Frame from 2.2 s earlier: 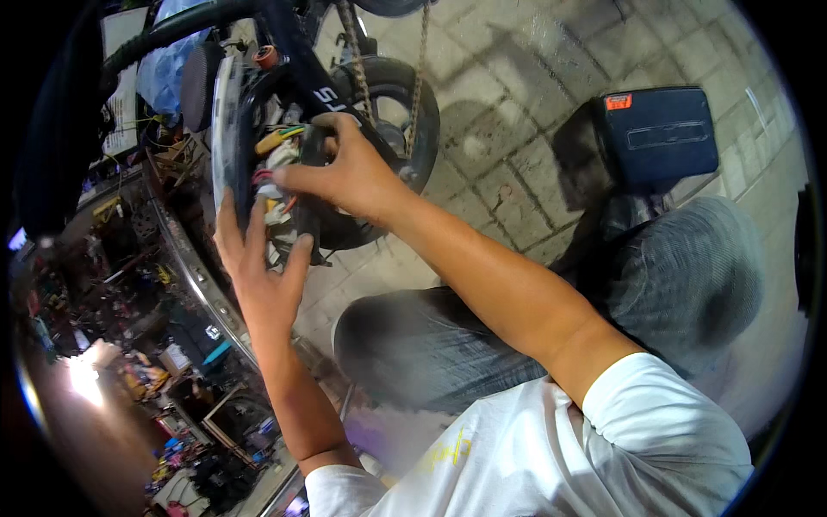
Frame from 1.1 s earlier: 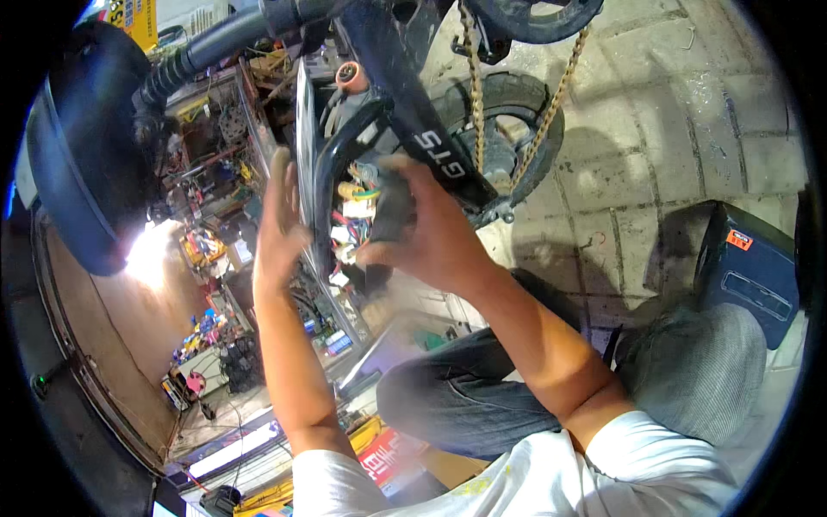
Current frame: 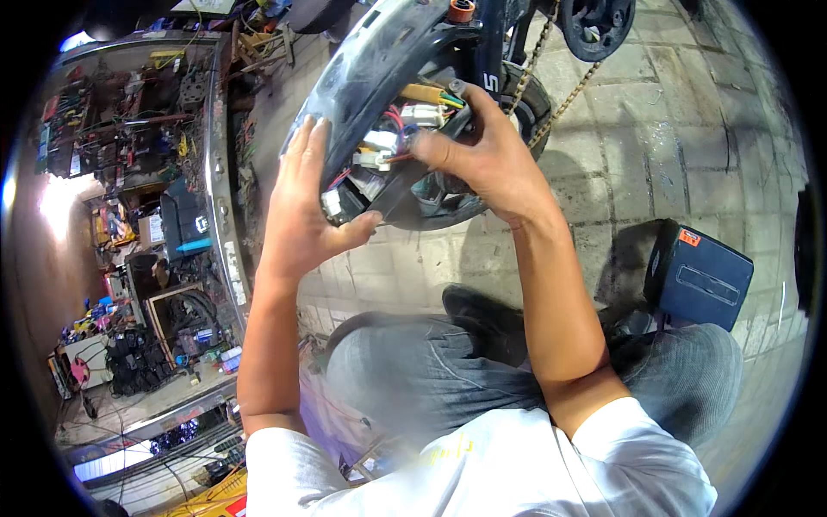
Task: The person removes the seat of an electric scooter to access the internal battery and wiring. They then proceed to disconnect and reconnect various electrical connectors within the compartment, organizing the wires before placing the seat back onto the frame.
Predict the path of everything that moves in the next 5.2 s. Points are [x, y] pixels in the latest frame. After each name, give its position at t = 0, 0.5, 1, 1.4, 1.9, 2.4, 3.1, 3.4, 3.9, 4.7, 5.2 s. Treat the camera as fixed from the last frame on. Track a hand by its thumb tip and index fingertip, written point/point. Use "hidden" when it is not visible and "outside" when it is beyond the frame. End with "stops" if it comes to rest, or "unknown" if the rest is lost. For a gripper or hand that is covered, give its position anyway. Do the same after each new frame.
black plastic controller tray: [403, 171] [415, 166] [416, 171] [417, 170] [407, 178] [393, 177] [403, 180] [412, 174] [401, 194] [394, 199] [394, 199]
bundle of colored wires with connectors: [394, 132] [406, 127] [404, 129] [404, 129] [392, 140] [396, 144] [395, 152] [403, 139] [385, 156] [363, 166] [372, 172]
left hand: [373, 217]/[321, 121] [404, 188]/[380, 139] [398, 179]/[372, 140] [390, 190]/[370, 167] [382, 187]/[372, 166] [374, 161]/[361, 143] [380, 186]/[376, 169] [396, 215]/[386, 181] [397, 210]/[369, 182] [360, 208]/[340, 182] [393, 216]/[377, 186]
right hand: [401, 141]/[434, 82] [407, 114]/[437, 90] [420, 123]/[428, 84] [439, 112]/[456, 61] [417, 169]/[406, 152] [429, 140]/[404, 120] [416, 150]/[398, 122] [460, 169]/[427, 141] [427, 195]/[403, 160] [383, 166]/[385, 148] [385, 194]/[378, 175]

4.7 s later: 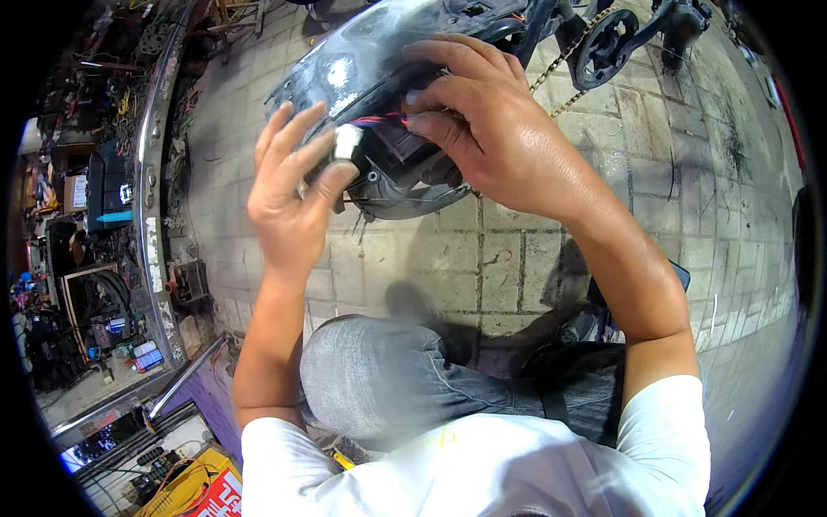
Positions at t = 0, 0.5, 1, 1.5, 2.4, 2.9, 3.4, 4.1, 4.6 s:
black plastic controller tray: [401, 158] [401, 158] [401, 158] [401, 158] [401, 158] [401, 158] [433, 160] [443, 168] [428, 178]
bundle of colored wires with connectors: [385, 123] [386, 133] [406, 128] [417, 123] [416, 118] [396, 128] [430, 117] [445, 122] [418, 107]
left hand: [360, 171]/[346, 138] [392, 188]/[383, 151] [352, 183]/[348, 163] [369, 175]/[366, 150] [400, 179]/[389, 125] [354, 153]/[368, 123] [410, 196]/[406, 174] [444, 226]/[443, 213] [455, 237]/[460, 223]
right hand: [419, 124]/[421, 107] [400, 158]/[398, 135] [459, 149]/[437, 130] [468, 145]/[453, 117] [455, 121]/[451, 101] [422, 108]/[425, 94] [466, 65]/[487, 59] [486, 132]/[484, 95] [421, 167]/[407, 142]

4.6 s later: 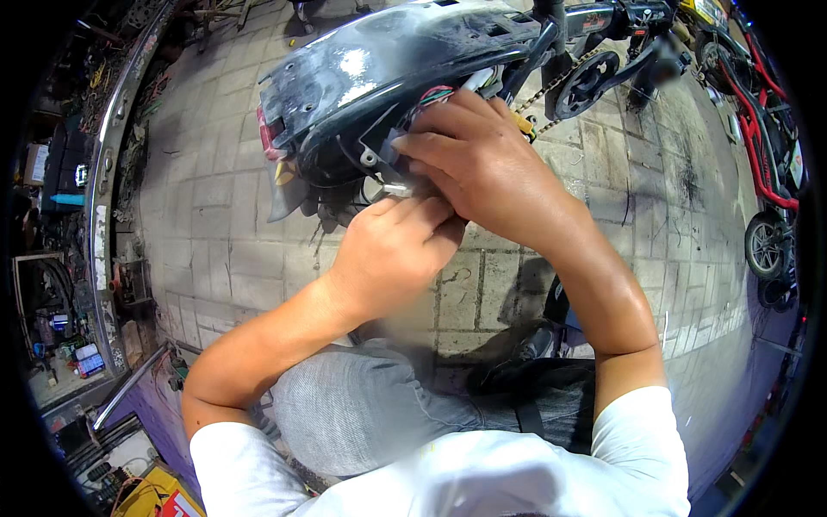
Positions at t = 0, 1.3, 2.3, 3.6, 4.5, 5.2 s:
black plastic controller tray: [420, 184] [449, 183] [483, 173] [453, 170] [461, 178] [444, 180]
bundle of colored wires with connectors: [426, 110] [462, 120] [500, 95] [480, 100] [445, 120] [445, 122]
left hand: [440, 245]/[447, 231] [434, 241]/[441, 228] [458, 131]/[479, 96] [418, 118]/[454, 93] [408, 236]/[433, 175] [402, 226]/[415, 184]
right hand: [419, 169]/[410, 143] [508, 148]/[510, 132] [530, 85]/[526, 102] [536, 101]/[536, 113] [499, 128]/[492, 118] [491, 132]/[483, 112]

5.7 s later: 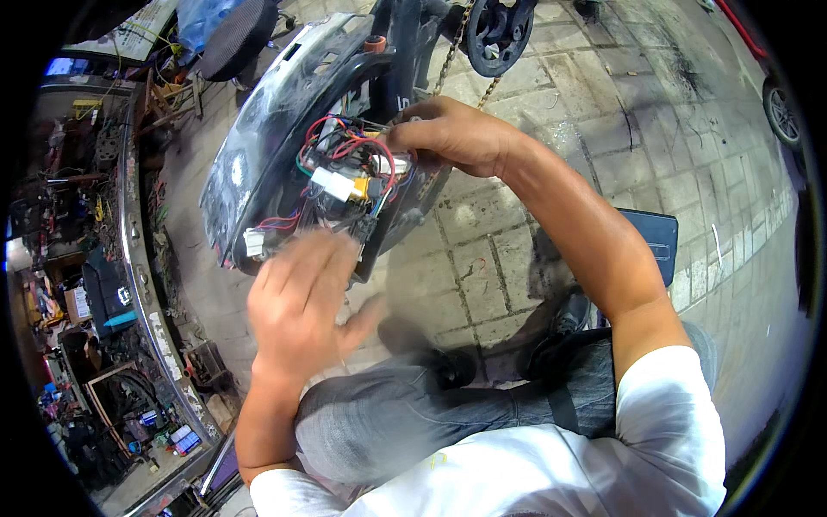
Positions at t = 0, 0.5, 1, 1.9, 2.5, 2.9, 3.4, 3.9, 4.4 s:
black plastic controller tray: [368, 213] [368, 204] [374, 224] [369, 226] [370, 233] [368, 231] [359, 233] stops
bundle of colored wires with connectors: [346, 165] [352, 165] [358, 165] [357, 159] [364, 165] [361, 168] [352, 166] stops
left hand: [361, 295]/[343, 259] [358, 222]/[330, 167] [365, 283]/[343, 233] [363, 286]/[330, 245] [331, 227]/[320, 187] [282, 244]/[286, 219] [282, 248]/[277, 224] [278, 242]/[262, 226] [285, 266]/[284, 242]
right hand: [381, 144]/[387, 151] [377, 139]/[380, 140] [369, 140]/[376, 143] [367, 139]/[375, 138] [363, 138]/[368, 139] [363, 142]/[368, 143] [364, 134]/[368, 138] [365, 132]/[368, 129] [361, 125]/[364, 133]

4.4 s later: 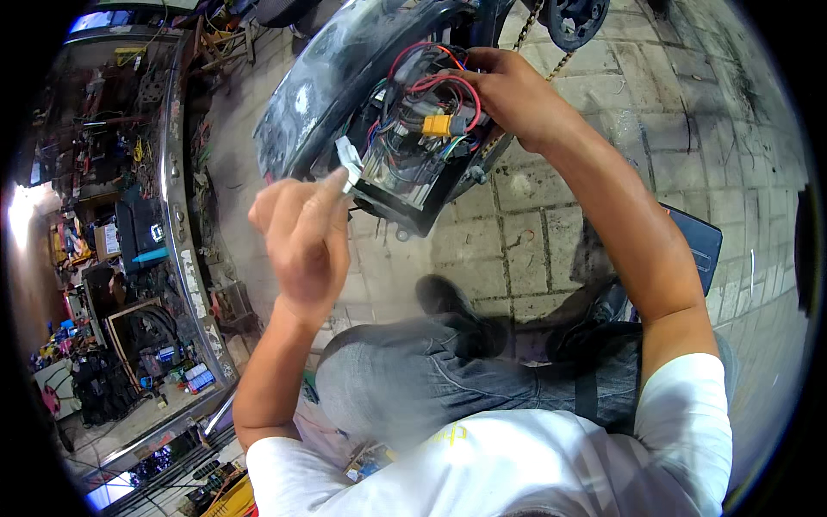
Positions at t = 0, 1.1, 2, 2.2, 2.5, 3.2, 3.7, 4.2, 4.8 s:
black plastic controller tray: [420, 178] [429, 148] [432, 136] [430, 133] [422, 137] [419, 143] [407, 153] [410, 134] [397, 116]
bundle of colored wires with connectors: [424, 106] [420, 96] [414, 94] [413, 92] [407, 98] [403, 100] [394, 101] [397, 89] [393, 76]
left hand: [343, 200]/[348, 173] [393, 189]/[405, 118] [399, 168]/[405, 122] [402, 164]/[408, 116] [398, 157]/[395, 119] [376, 151]/[384, 131] [384, 194]/[377, 129] [383, 175]/[366, 117] [381, 158]/[347, 105]
right hand: [442, 70]/[440, 80] [420, 71]/[426, 59] [437, 75]/[422, 55] [432, 83]/[424, 65] [420, 84]/[421, 60] [425, 95]/[428, 58] [406, 111]/[419, 55] [428, 49]/[414, 56] [430, 75]/[416, 28]

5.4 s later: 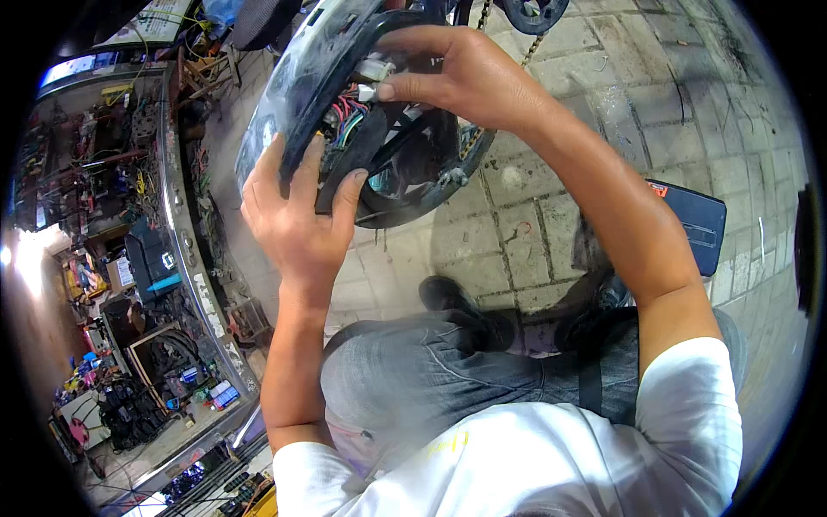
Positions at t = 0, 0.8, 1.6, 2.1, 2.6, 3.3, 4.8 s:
black plastic controller tray: [362, 145] [358, 147] [356, 158] [357, 148] [333, 168] [343, 164] [360, 149]
bundle of colored wires with connectors: [349, 109] [342, 118] [340, 123] [342, 120] [325, 127] [326, 139] [347, 124]
left hand: [353, 178]/[314, 143] [336, 184]/[286, 127] [339, 215]/[274, 126] [265, 98]/[272, 89] [324, 218]/[252, 146] [294, 204]/[258, 149] [302, 203]/[273, 189]
right hand: [377, 96]/[382, 50] [364, 65]/[361, 69] [332, 145]/[346, 140] [324, 146]/[340, 140] [343, 118]/[351, 122] [368, 69]/[358, 88] [365, 218]/[334, 209]

